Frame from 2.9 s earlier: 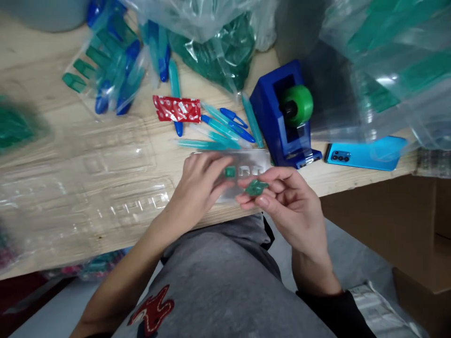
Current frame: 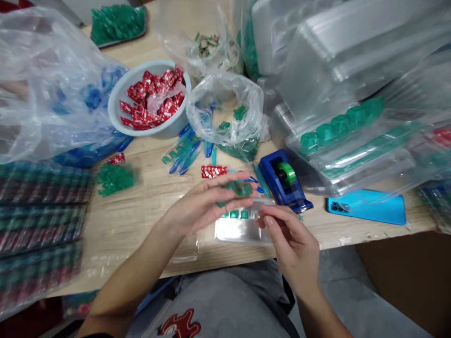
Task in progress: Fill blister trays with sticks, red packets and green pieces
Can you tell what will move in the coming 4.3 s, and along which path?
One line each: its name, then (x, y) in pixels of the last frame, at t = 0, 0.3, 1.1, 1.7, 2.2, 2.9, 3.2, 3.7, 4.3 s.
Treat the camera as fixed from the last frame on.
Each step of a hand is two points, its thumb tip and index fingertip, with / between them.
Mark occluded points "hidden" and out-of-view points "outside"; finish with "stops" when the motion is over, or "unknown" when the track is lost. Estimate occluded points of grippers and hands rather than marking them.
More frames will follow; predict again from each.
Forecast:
handful of green pieces: (238, 191) (223, 226) (227, 248) (230, 256) (229, 254) (229, 259) (224, 254) (219, 248) hidden
green plastic piece: hidden hidden (245, 236) (250, 238) (248, 238) (244, 242) (245, 241) (249, 246) (258, 219)
left hand: (240, 186)/(248, 175) (237, 227)/(238, 210) (238, 241)/(242, 245) (243, 246)/(250, 245) (240, 244)/(246, 243) (236, 245)/(242, 250) (232, 241)/(236, 243) (237, 239)/(237, 246) (230, 235)/(233, 229)
right hand: (266, 219)/(259, 209) (247, 235)/(240, 217) (243, 249)/(243, 229) (252, 248)/(248, 228) (249, 248)/(255, 242) (248, 244)/(247, 246) (253, 249)/(253, 249) (255, 257)/(257, 236) (264, 227)/(258, 217)

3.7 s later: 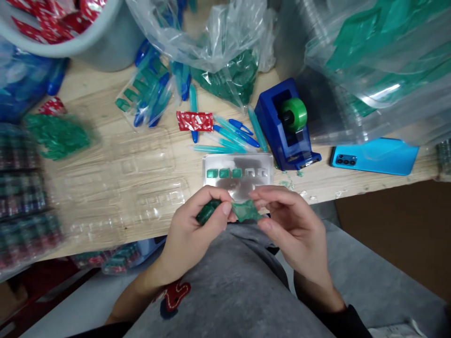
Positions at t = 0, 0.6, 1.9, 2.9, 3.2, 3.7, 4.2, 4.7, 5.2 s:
handful of green pieces: (207, 211) hidden (220, 205) (217, 203) (224, 206) (203, 213) (221, 213) (224, 211) (218, 227)
green plastic piece: (246, 210) (259, 176) (248, 173) stops
green plastic piece: hidden hidden hidden (239, 196) (253, 199) (267, 198) (249, 205) (251, 201) (252, 208)
left hand: (230, 200)/(230, 208) (223, 194)/(226, 188) (234, 192)/(243, 190) (202, 165)/(253, 172) (238, 200)/(249, 188) (225, 205)/(234, 204) (241, 208)/(243, 211) (243, 207)/(244, 205) (242, 218)/(250, 218)
right hand: (254, 219)/(257, 196) (262, 185)/(256, 174) (261, 198)/(254, 195) (241, 203)/(232, 197) (253, 207)/(255, 198) (270, 204)/(274, 191) (252, 220)/(245, 200) (255, 213)/(247, 191) (250, 222)/(254, 195)

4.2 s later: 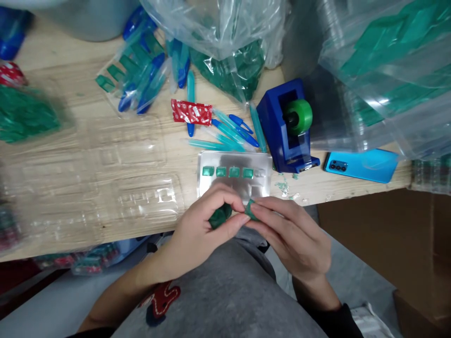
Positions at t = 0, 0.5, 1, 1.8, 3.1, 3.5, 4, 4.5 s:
clear blister tray with green pieces: (235, 176) (235, 176) (235, 176) (235, 176) (241, 174) (201, 238) (126, 50) (127, 43)
handful of green pieces: (219, 216) (221, 213) (217, 232) hidden hidden hidden (3, 277) outside
green plastic piece: (250, 208) (251, 204) (253, 211) (263, 177) hidden hidden hidden hidden
left hand: (241, 211)/(243, 215) (241, 209)/(243, 208) (242, 222)/(252, 222) (237, 200)/(240, 200) (238, 201)/(239, 196) (179, 266)/(193, 249) outside/(11, 246) outside
right hand: (251, 224)/(250, 205) (253, 216)/(250, 194) (249, 225)/(256, 198) (266, 183)/(257, 174) unknown

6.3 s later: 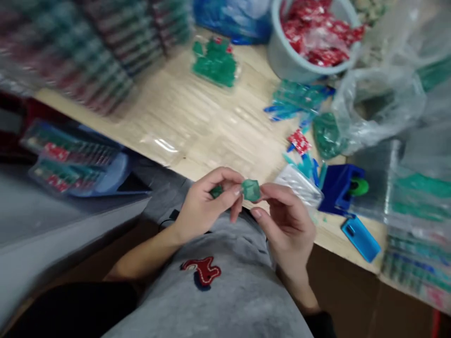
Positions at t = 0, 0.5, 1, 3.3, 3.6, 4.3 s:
handful of green pieces: (217, 191) (285, 207) (275, 179) hidden hidden hidden
green plastic piece: (251, 191) (313, 197) (289, 177) hidden (297, 179) (297, 179)
green plastic piece: hidden hidden (280, 176) hidden (288, 204) (328, 200)
left hand: (245, 186)/(243, 187) (294, 194)/(289, 202) (276, 184)/(283, 175) unknown
right hand: (253, 206)/(259, 189) (312, 205)/(315, 199) (294, 182)/(286, 174) unknown

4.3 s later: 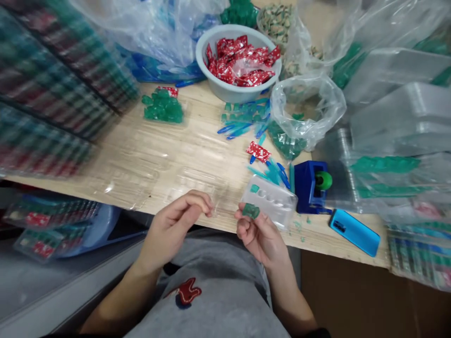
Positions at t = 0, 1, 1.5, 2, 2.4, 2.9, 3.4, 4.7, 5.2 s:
green plastic piece: (251, 210) (264, 192) stops
small bunch of green pieces: hidden hidden hidden hidden (303, 108) (261, 180) (253, 190) hidden hidden
green plastic piece: hidden hidden hidden hidden hidden hidden (267, 188) (259, 195) (251, 198)
left hand: (204, 205)/(208, 217) (236, 225)/(238, 229) (229, 220)/(240, 221) (210, 210)/(221, 209) (221, 193)/(230, 191) (261, 180)/(262, 168) (254, 191)/(262, 185) (251, 195)/(256, 196) (247, 199)/(252, 206)
right hand: (253, 211)/(239, 207) (262, 193)/(259, 190) (294, 138)/(289, 132) (275, 120)/(277, 117) (292, 109)/(290, 104) (268, 184)/(258, 168) (264, 194)/(266, 181) (259, 206)/(263, 187) (255, 208)/(252, 202)

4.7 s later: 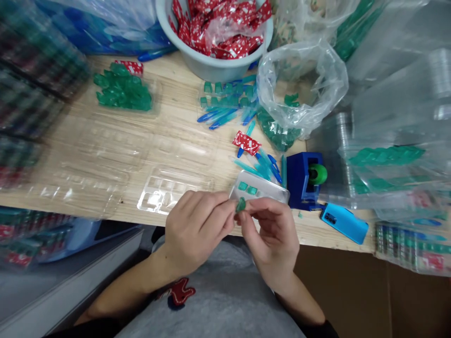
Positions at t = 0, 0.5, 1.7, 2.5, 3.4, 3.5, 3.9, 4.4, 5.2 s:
small bunch of green pieces: hidden hidden (218, 232) (212, 222) (225, 233) (219, 236) (226, 220) (221, 212) (216, 223)
green plastic piece: (241, 205) (231, 208) (236, 219) (240, 231) (247, 231) (248, 227) (255, 219) (260, 193) (258, 195)
left hand: (231, 204)/(237, 205) (226, 209)/(232, 218) (229, 220)/(233, 226) (227, 220)/(230, 227) (241, 231)/(245, 235) (242, 229)/(246, 231) (243, 225)/(251, 222) (227, 211)/(230, 204) (229, 224)/(241, 213)
right hand: (242, 215)/(244, 198) (237, 219)/(231, 215) (236, 226)/(240, 231) (240, 239)/(246, 219) (242, 239)/(243, 224) (245, 235)/(245, 221) (256, 224)/(258, 208) (259, 196)/(255, 191) (241, 227)/(235, 219)

